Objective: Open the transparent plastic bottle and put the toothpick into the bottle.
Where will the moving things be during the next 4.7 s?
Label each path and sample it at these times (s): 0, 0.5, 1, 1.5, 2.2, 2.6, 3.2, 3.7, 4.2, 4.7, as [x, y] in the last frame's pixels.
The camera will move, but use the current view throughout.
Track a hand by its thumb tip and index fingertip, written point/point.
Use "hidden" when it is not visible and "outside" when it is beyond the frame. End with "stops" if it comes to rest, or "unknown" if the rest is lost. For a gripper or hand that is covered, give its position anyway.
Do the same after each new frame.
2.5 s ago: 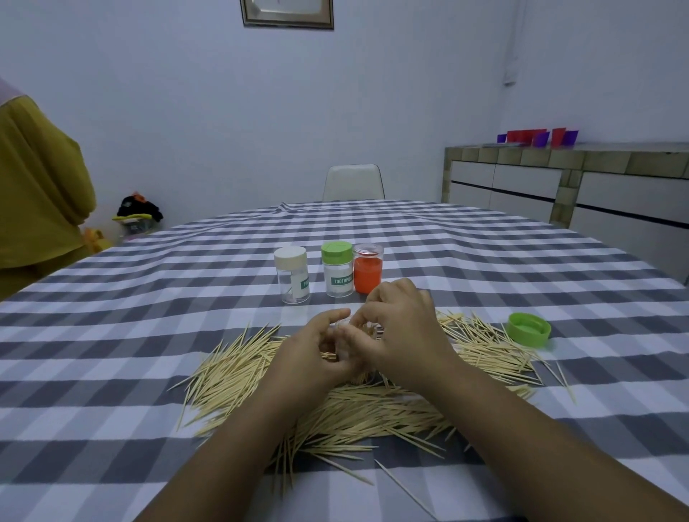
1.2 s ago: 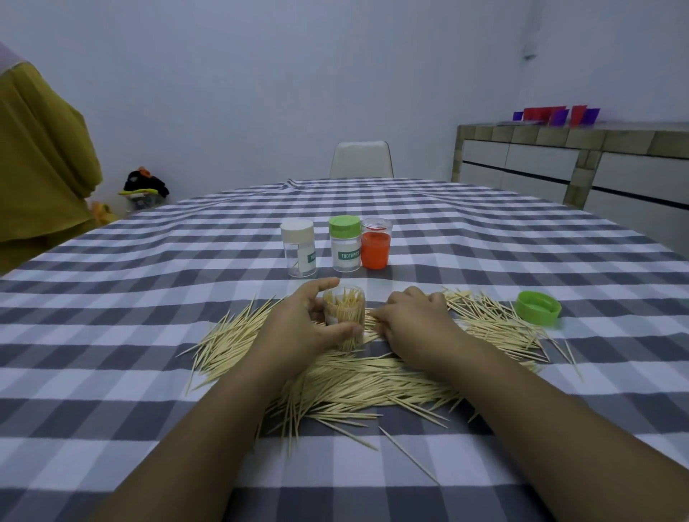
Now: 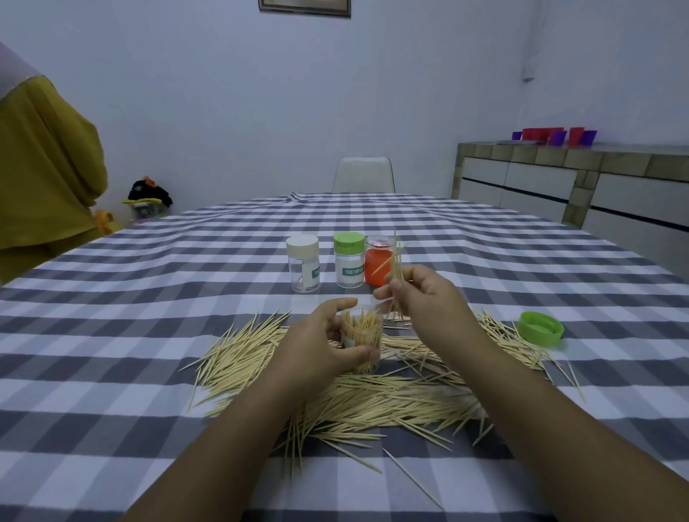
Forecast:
bunch of wooden toothpicks: [396, 276] [404, 264] [396, 278] [378, 317] hidden hidden hidden hidden hidden hidden
bunch of wooden toothpicks: hidden hidden hidden hidden hidden hidden hidden hidden [416, 319] [415, 280]
right hand: [393, 277]/[380, 284] [397, 265]/[384, 268] [393, 270]/[382, 273] [395, 272]/[386, 261] [370, 287]/[369, 260] [364, 295]/[366, 282] [458, 340]/[449, 340] [453, 343]/[448, 341] [423, 329]/[408, 314] [412, 262]/[400, 266]

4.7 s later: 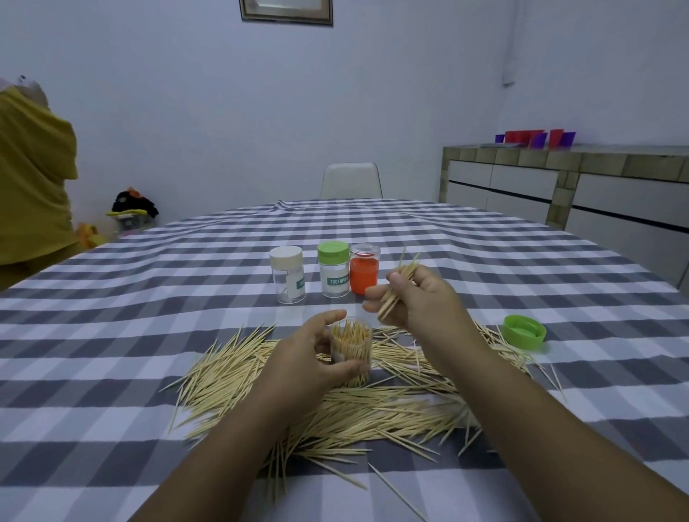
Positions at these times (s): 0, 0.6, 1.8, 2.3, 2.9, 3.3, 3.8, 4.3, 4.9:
bunch of wooden toothpicks: [397, 290] [357, 329] hidden hidden hidden hidden hidden hidden hidden
bunch of wooden toothpicks: hidden hidden hidden hidden [387, 322] [391, 287] [367, 302] [356, 326] hidden
right hand: [393, 271]/[381, 276] [356, 290]/[351, 289] [378, 362]/[385, 346] [386, 352]/[375, 331] [397, 318]/[389, 328] [385, 279]/[376, 283] [359, 296]/[350, 296] [358, 293]/[347, 279] [349, 305]/[345, 300]

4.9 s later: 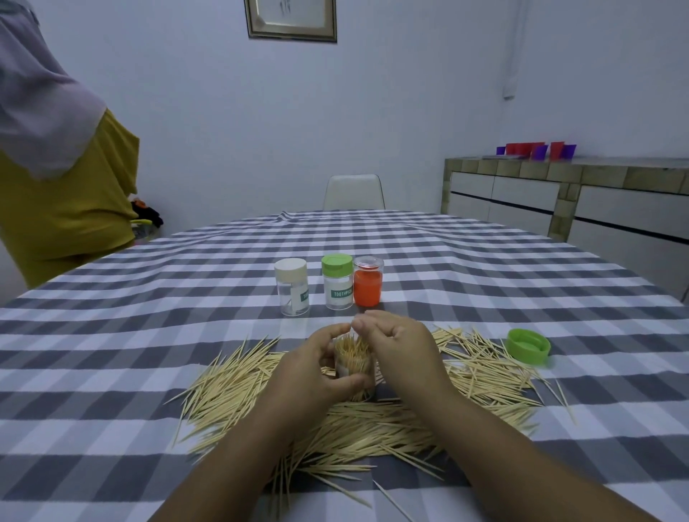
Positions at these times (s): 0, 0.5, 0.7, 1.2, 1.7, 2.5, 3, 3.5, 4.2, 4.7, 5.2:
bunch of wooden toothpicks: hidden hidden hidden hidden hidden [400, 322] [380, 314] [363, 339] hidden hidden hidden
right hand: [354, 318]/[349, 313] [388, 289]/[367, 313] [417, 325]/[410, 312] [437, 356]/[417, 350] [436, 358]/[430, 367] [389, 313]/[385, 323] [371, 304]/[360, 307] [370, 308]/[355, 304] [354, 324]/[343, 314] [378, 311]/[353, 324] [380, 308]/[355, 311]

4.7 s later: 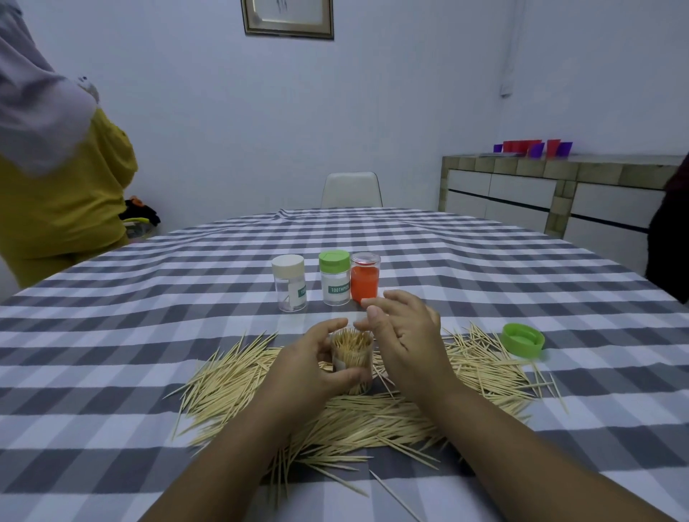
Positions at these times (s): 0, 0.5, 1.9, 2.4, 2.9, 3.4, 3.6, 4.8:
bunch of wooden toothpicks: hidden hidden hidden [390, 320] [371, 308] [358, 333] [358, 335] hidden
right hand: [374, 305]/[349, 319] [376, 302]/[352, 306] [439, 348]/[428, 355] [386, 325]/[379, 329] [363, 299]/[362, 290] [359, 308]/[354, 299] [361, 308]/[346, 316] [359, 315]/[347, 315]

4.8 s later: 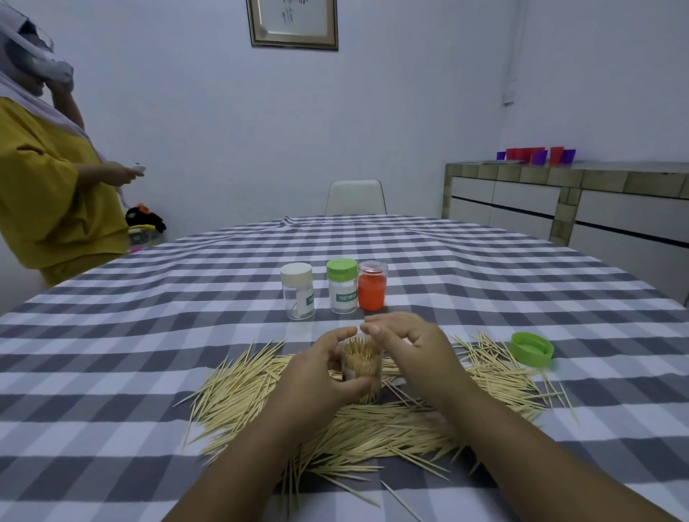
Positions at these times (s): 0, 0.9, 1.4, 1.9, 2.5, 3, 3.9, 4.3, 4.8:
bunch of wooden toothpicks: hidden hidden [402, 323] [410, 326] [390, 313] [371, 343] hidden hidden hidden
right hand: [369, 324]/[357, 324] [404, 371]/[395, 355] [407, 326]/[401, 341] [407, 311]/[398, 318] [388, 301]/[375, 307] [376, 309]/[369, 315] [374, 314]/[353, 333] [368, 323]/[349, 332] [375, 320]/[362, 325]

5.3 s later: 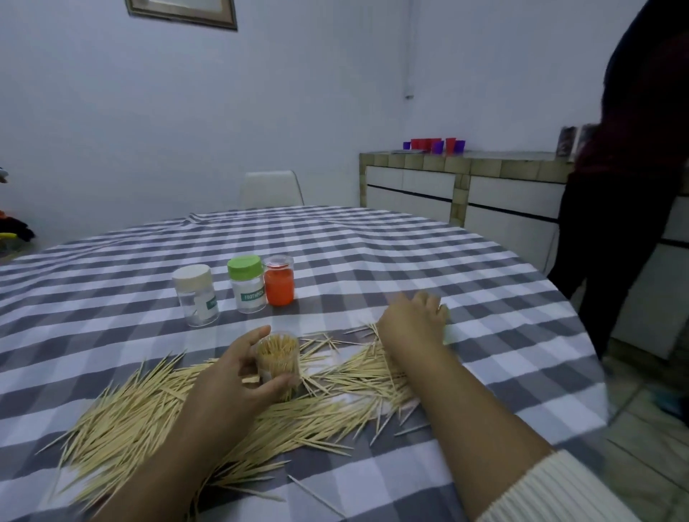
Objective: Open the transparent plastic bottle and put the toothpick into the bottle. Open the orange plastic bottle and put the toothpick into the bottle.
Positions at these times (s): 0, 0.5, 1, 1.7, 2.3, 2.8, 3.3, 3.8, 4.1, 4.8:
transparent plastic bottle: [279, 367] [282, 367] [279, 365] [274, 369] [274, 370] [271, 367] [272, 368] [303, 316] [324, 277] [314, 277]
green bottle lid: [377, 322] [331, 319] [279, 316] [261, 338] [264, 339] [262, 338] [265, 337] [301, 288] [323, 248] [312, 255]
left hand: [297, 376]/[273, 319] [301, 377]/[278, 320] [297, 376]/[274, 319] [294, 372]/[263, 309] [294, 375]/[269, 316] [292, 374]/[267, 315] [286, 372]/[267, 316] [313, 320]/[291, 270] [319, 266]/[302, 231] [297, 266]/[281, 234]
right hand: [395, 318]/[402, 301] [403, 315]/[403, 296] [272, 320]/[291, 317] [261, 363]/[260, 322] [251, 362]/[271, 317] [258, 357]/[259, 303] [252, 356]/[263, 316] [289, 316]/[294, 279] [316, 266]/[327, 233] [309, 275]/[316, 255]

